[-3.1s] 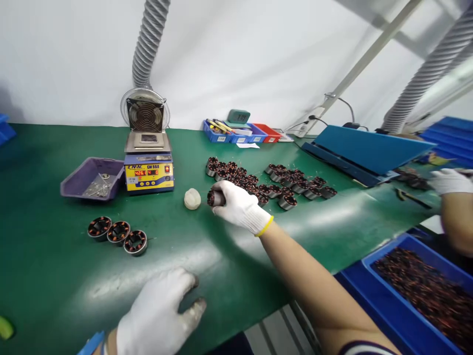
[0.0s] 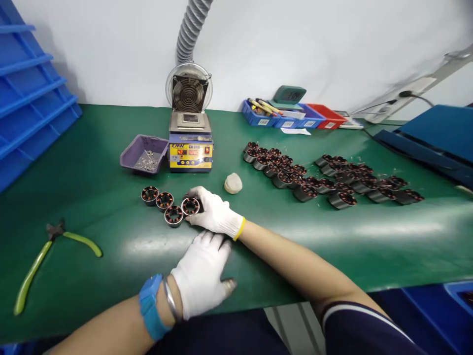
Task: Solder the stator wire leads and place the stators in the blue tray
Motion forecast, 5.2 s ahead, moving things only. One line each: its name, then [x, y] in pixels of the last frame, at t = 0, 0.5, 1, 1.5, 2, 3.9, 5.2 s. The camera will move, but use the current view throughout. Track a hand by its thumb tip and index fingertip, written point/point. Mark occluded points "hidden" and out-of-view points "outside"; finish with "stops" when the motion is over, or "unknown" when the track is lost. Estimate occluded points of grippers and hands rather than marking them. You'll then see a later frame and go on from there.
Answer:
copper-wound stator: [191, 206] [179, 197] stops
copper-wound stator: [250, 155] [255, 154] [251, 154] [202, 221] [214, 265] [223, 239] [223, 224]
left hand: [237, 281]/[231, 244] [210, 239]/[210, 217] [213, 223]/[210, 212] [196, 204]/[211, 221] [185, 214]/[181, 232] [224, 222]/[226, 231] [194, 209]/[191, 213]
right hand: [189, 219]/[186, 198] [246, 166]/[258, 145] [247, 158]/[250, 155] [213, 242]/[218, 208] [235, 227]/[238, 235] [234, 226]/[234, 233] [230, 231]/[225, 212]

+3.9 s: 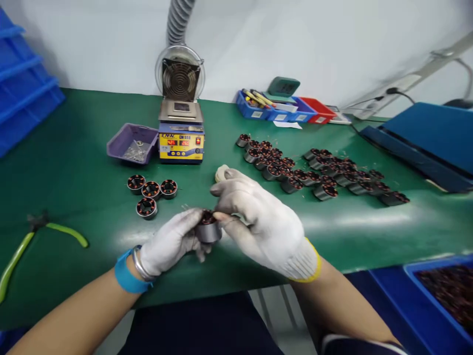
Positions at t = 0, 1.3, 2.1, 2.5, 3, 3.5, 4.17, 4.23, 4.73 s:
copper-wound stator: [208, 227] [213, 212] [241, 171] [249, 170] [222, 83] [192, 79] [197, 138] [198, 144] [170, 193]
left hand: [209, 210]/[212, 219] [181, 198]/[178, 202] [214, 232]/[206, 224] [213, 234]/[206, 225] [206, 226]/[205, 212] [205, 230]/[203, 209] [205, 233]/[202, 212] [207, 238]/[205, 215] [208, 237]/[200, 210]
right hand: [217, 213]/[217, 220] [217, 220]/[212, 201] [244, 180]/[239, 166] [253, 173]/[247, 171] [225, 87]/[219, 88] [191, 87]/[191, 81] unknown

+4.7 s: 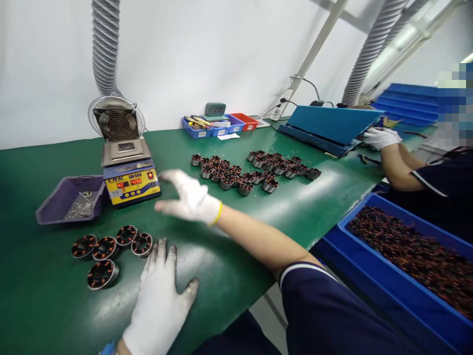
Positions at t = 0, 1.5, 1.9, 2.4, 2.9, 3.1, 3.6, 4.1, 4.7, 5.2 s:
copper-wound stator: [196, 160] [174, 267] [182, 263] [177, 265] [186, 244] [183, 249] [185, 239] [207, 193] [207, 190] [200, 177]
left hand: [186, 275]/[172, 246] [144, 244]/[167, 271] [144, 248]/[165, 260] [155, 254]/[174, 280] [130, 251]/[132, 255] [166, 262]/[163, 266] [162, 277]/[154, 297] [181, 275]/[180, 273] [185, 279]/[184, 276] [193, 289]/[194, 283]
right hand: [154, 203]/[159, 172] [143, 296]/[148, 310] [156, 271]/[166, 279] [179, 283]/[153, 246] [190, 256]/[169, 239] [188, 256]/[168, 242] [187, 251]/[176, 236] [209, 206]/[200, 188] [209, 198]/[200, 185] [196, 183]/[196, 184]

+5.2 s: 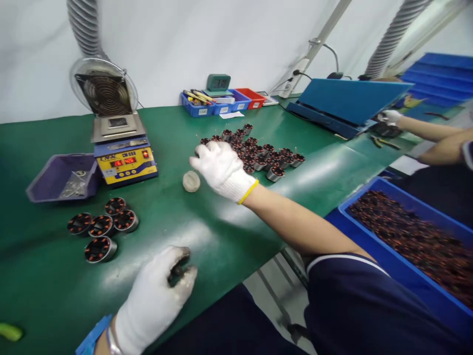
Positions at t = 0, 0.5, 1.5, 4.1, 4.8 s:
copper-wound stator: [200, 158] [120, 97] [163, 190] [136, 221] [136, 221]
copper-wound stator: hidden hidden hidden [156, 256] [164, 239]
left hand: [189, 264]/[191, 259] [188, 262]/[188, 260] [192, 272]/[192, 258] [147, 231]/[163, 243] [182, 252]/[155, 228]
right hand: [195, 162]/[195, 164] [116, 106]/[114, 105] [154, 207]/[152, 183] [151, 247]/[154, 254] [165, 252]/[152, 226]

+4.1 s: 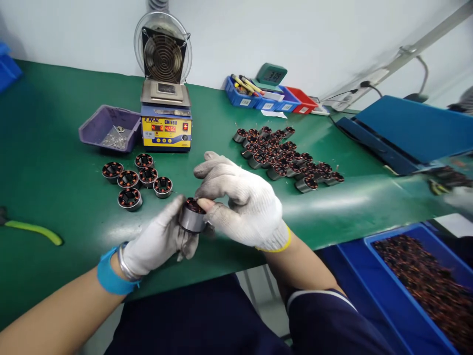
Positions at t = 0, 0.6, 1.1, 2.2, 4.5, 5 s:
copper-wound stator: [193, 215] [195, 205] [206, 215] [242, 169] [173, 58] [171, 186]
left hand: [185, 192]/[193, 209] [212, 221]/[187, 193] unknown
right hand: [199, 203]/[199, 211] [192, 217]/[189, 190] [210, 220]/[203, 198] [240, 179]/[235, 160] [163, 54]/[168, 54] [166, 200]/[165, 171]

